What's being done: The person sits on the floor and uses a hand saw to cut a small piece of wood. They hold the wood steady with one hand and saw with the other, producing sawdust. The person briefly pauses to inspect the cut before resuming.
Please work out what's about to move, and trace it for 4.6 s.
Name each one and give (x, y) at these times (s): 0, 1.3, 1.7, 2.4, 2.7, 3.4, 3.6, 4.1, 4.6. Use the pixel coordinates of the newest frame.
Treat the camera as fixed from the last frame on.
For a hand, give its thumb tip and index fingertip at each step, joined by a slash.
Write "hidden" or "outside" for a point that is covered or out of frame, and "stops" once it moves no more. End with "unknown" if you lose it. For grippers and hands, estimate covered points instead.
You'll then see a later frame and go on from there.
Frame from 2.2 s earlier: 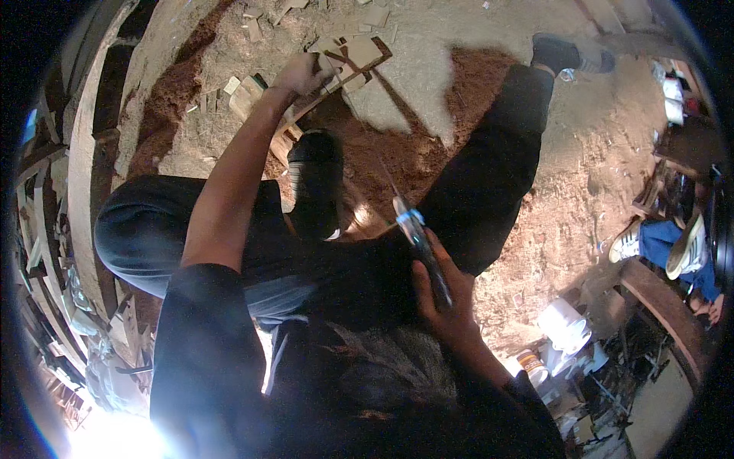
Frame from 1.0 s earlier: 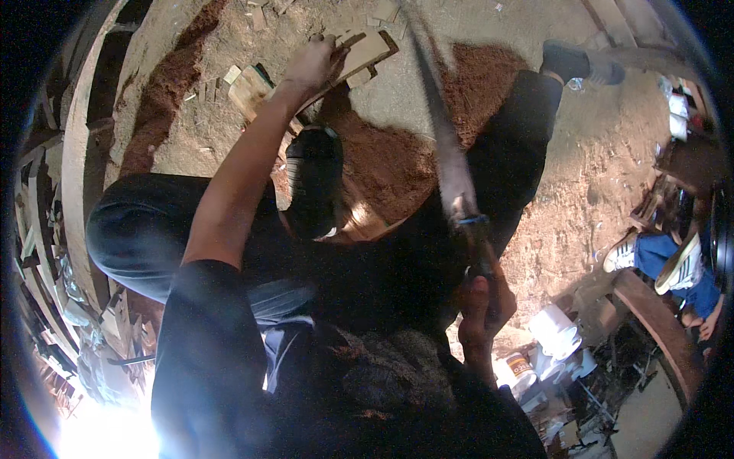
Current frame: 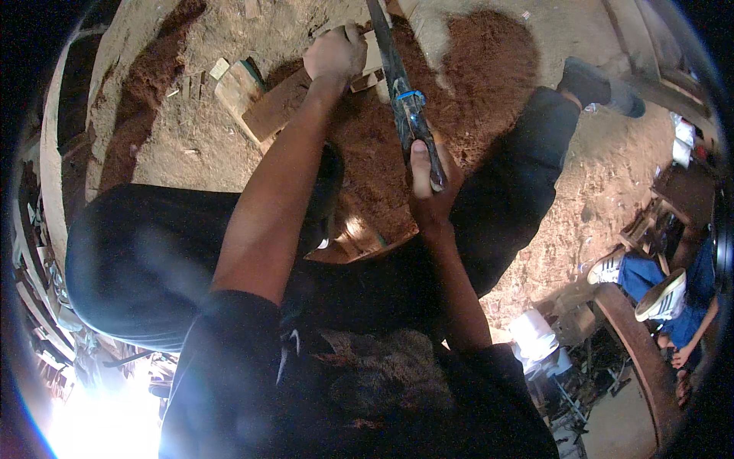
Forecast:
hand saw with dark handle and blue tie: (406, 99) (394, 125) (396, 128) (388, 106) (382, 74) (381, 90) (386, 95) (396, 127) (387, 115)
left hand: (351, 26)/(342, 39) (334, 39)/(328, 50) (332, 40)/(326, 53) (331, 41)/(324, 51) (335, 39)/(329, 49) (337, 39)/(327, 51) (339, 37)/(331, 50) (341, 37)/(336, 51) (332, 37)/(328, 49)
right hand: (413, 141)/(415, 123) (405, 170)/(411, 153) (405, 168)/(409, 150) (393, 142)/(401, 121) (393, 122)/(398, 102) (395, 139)/(398, 128) (395, 137)/(398, 122) (397, 162)/(402, 144) (394, 153)/(394, 146)

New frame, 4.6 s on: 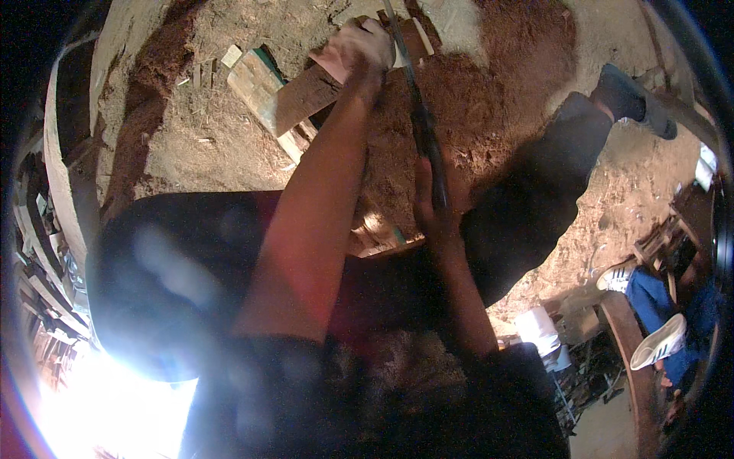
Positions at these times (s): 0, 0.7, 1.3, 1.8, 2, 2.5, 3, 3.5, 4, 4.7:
hand saw with dark handle and blue tie: (420, 117) (423, 122) (408, 88) (430, 82) (425, 127) (425, 132) (416, 102) (423, 82) (412, 83) (412, 103)
left hand: (364, 21)/(358, 32) (375, 21)/(368, 30) (369, 23)/(359, 33) (378, 23)/(374, 37) (373, 18)/(359, 24) (380, 25)/(364, 20) (369, 17)/(349, 27) (373, 17)/(360, 22) (369, 18)/(353, 25) (368, 16)/(351, 27)
right hand: (424, 159)/(424, 149) (421, 170)/(425, 159) (420, 156)/(427, 136) (435, 141)/(439, 122) (433, 168)/(435, 157) (425, 179)/(426, 171) (421, 150)/(433, 126) (412, 145)/(427, 117) (407, 144)/(414, 120) (415, 156)/(424, 134)

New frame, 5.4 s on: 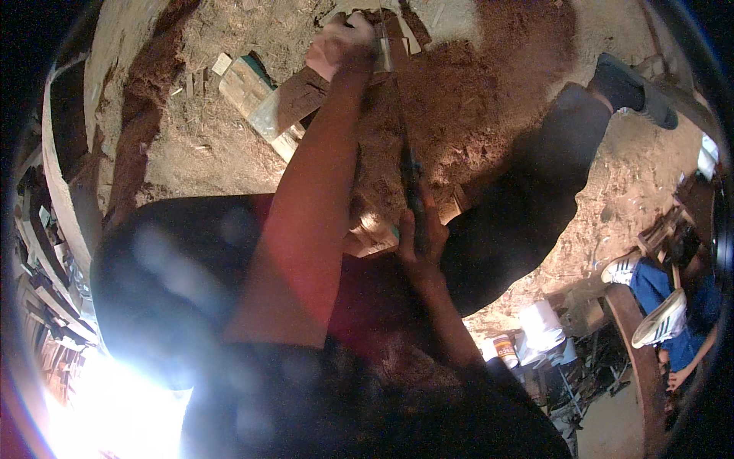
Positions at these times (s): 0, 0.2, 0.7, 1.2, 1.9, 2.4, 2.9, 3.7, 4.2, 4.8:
hand saw with dark handle and blue tie: (408, 161) (395, 75) (398, 112) (406, 161) (399, 113) (412, 170) (399, 131) (406, 127) (388, 66) (408, 163)
left hand: (352, 17)/(340, 26) (353, 17)/(339, 26) (352, 15)/(338, 25) (360, 13)/(346, 21) (349, 16)/(334, 31) (349, 9)/(336, 27) (351, 11)/(339, 24) (345, 12)/(332, 26) (339, 12)/(325, 31) (346, 12)/(332, 27)
right hand: (404, 195)/(416, 167) (401, 139)/(411, 115) (403, 166)/(410, 141) (403, 193)/(403, 176) (394, 159)/(403, 136) (405, 205)/(416, 177) (404, 180)/(414, 155) (405, 175)/(411, 148) (387, 137)/(402, 107) (403, 191)/(415, 161)

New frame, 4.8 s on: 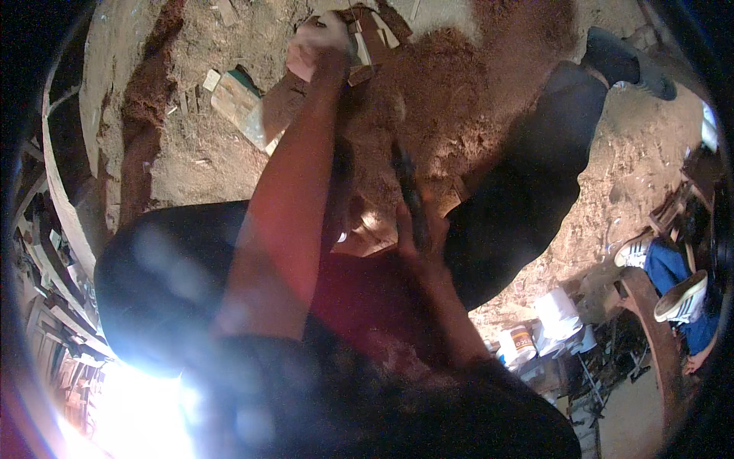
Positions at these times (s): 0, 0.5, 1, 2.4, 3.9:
hand saw with dark handle and blue tie: (400, 158) (377, 89) (383, 87) (393, 152) (387, 141)
right hand: (397, 186)/(407, 155) (388, 156)/(396, 129) (386, 143)/(392, 119) (392, 193)/(401, 165) (387, 188)/(398, 162)

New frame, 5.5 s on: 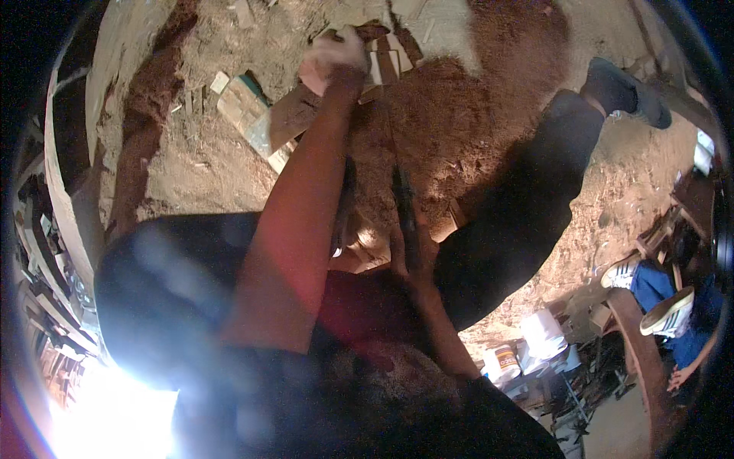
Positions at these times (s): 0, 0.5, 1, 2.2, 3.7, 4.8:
hand saw with dark handle and blue tie: (399, 177) (405, 137) (407, 144) (412, 162) (411, 141) (406, 95)
flat brown wooden plank: (300, 106) (314, 98) (316, 97) (324, 100) (337, 83) (370, 69)
left hand: (341, 29)/(331, 46) (367, 27)/(351, 47) (373, 29)/(359, 44) (375, 26)/(362, 42) (375, 30)/(362, 43) (368, 29)/(347, 47)
right hand: (393, 165)/(400, 142) (404, 179)/(408, 169) (405, 191)/(406, 179) (399, 192)/(421, 169) (401, 187)/(409, 167) (396, 163)/(408, 140)

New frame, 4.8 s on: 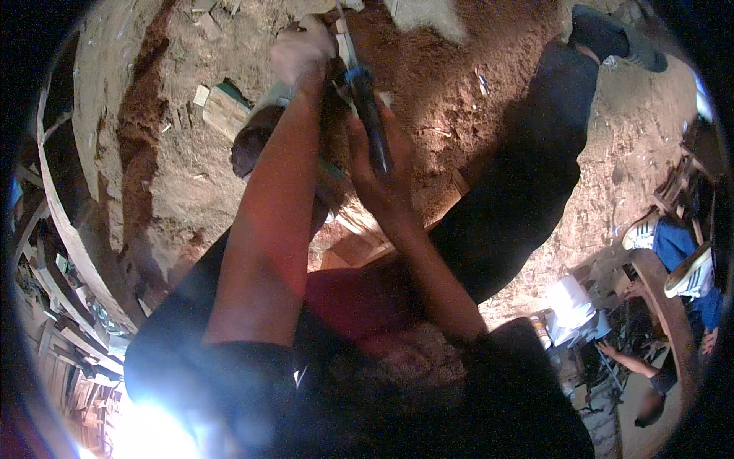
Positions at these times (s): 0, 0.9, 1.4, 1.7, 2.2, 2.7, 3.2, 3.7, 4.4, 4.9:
hand saw with dark handle and blue tie: (357, 76) (365, 116) (378, 144) (376, 136) (381, 134) (362, 66) (366, 109) (371, 146) (371, 107) (395, 176)
left hand: (310, 22)/(298, 45) (308, 19)/(296, 41) (308, 21)/(297, 43) (304, 18)/(295, 41) (307, 16)/(297, 41) (310, 13)/(301, 37) (300, 19)/(292, 43) (293, 18)/(280, 46) (297, 19)/(293, 38) (316, 17)/(306, 30)
right hand: (364, 148)/(373, 121) (374, 180)/(389, 156) (381, 187)/(388, 162) (374, 177)/(383, 148) (375, 178)/(383, 149) (361, 132)/(373, 106) (361, 166)/(380, 131) (363, 181)/(377, 149) (371, 148)/(375, 130) (401, 215)/(410, 193)

